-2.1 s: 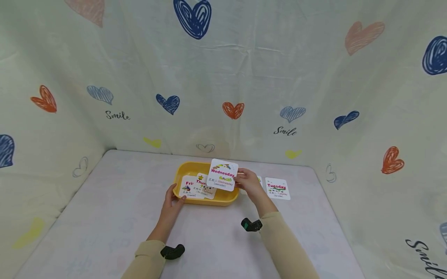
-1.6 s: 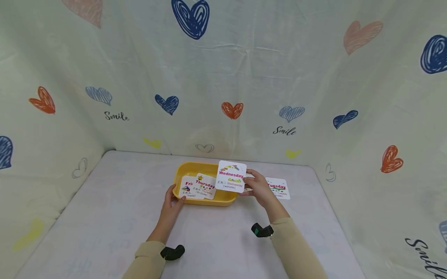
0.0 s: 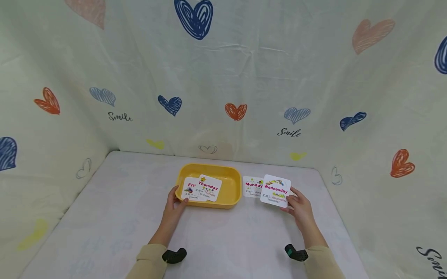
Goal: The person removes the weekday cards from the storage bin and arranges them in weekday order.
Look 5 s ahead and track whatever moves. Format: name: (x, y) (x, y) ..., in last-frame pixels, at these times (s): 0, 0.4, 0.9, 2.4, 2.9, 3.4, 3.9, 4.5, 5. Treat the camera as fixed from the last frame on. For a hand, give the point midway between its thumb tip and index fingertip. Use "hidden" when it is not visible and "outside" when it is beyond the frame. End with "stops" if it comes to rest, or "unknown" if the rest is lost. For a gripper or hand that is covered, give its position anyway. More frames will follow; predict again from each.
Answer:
Wednesday card: (275, 191) (285, 193) (295, 192) (308, 193) stops
right hand: (288, 192) (300, 196) (309, 198) (320, 197) (317, 199) stops

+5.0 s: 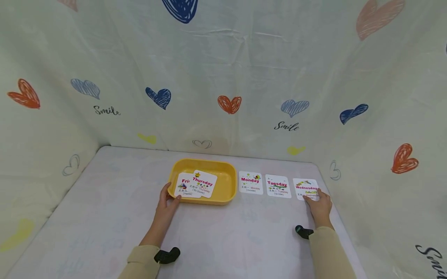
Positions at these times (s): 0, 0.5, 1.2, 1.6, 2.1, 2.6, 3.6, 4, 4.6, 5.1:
right hand: (314, 196) (316, 196) (299, 188) (283, 183) (258, 183) (237, 186) (210, 183) (208, 180) stops

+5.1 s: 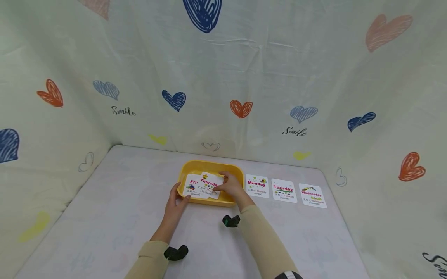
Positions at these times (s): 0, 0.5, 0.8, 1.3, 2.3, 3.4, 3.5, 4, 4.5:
right hand: (213, 181) (211, 184) (210, 187) (210, 188) (212, 188) (212, 183) (213, 182) (213, 177) (218, 174)

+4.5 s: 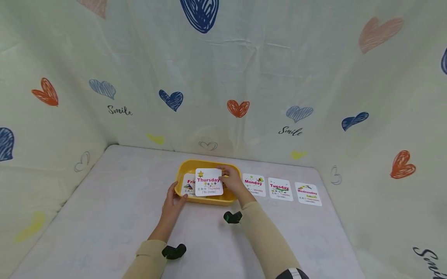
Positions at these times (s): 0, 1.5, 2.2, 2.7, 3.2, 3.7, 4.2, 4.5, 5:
Thursday card: (209, 181) (234, 196) (252, 204) (261, 206) (256, 208) stops
right hand: (215, 173) (242, 188) (259, 194) (264, 199) (260, 202) stops

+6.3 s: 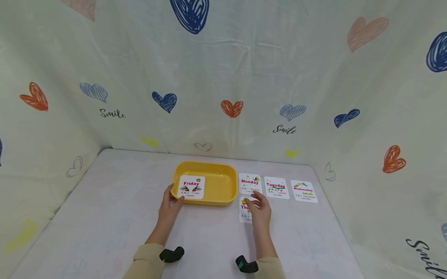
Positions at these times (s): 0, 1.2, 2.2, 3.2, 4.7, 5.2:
right hand: (249, 196) (199, 187) (196, 184) (196, 186) stops

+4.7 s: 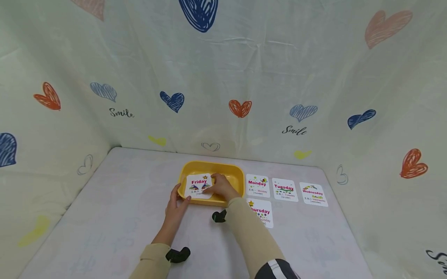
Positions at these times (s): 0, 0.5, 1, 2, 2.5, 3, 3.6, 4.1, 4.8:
Friday card: (199, 184) (200, 184) (199, 184) (199, 183) (208, 181) (217, 180) (230, 190) (244, 197) (268, 207)
right hand: (204, 186) (206, 188) (208, 188) (209, 186) (219, 182) (229, 181) (240, 190) (255, 198) (280, 210)

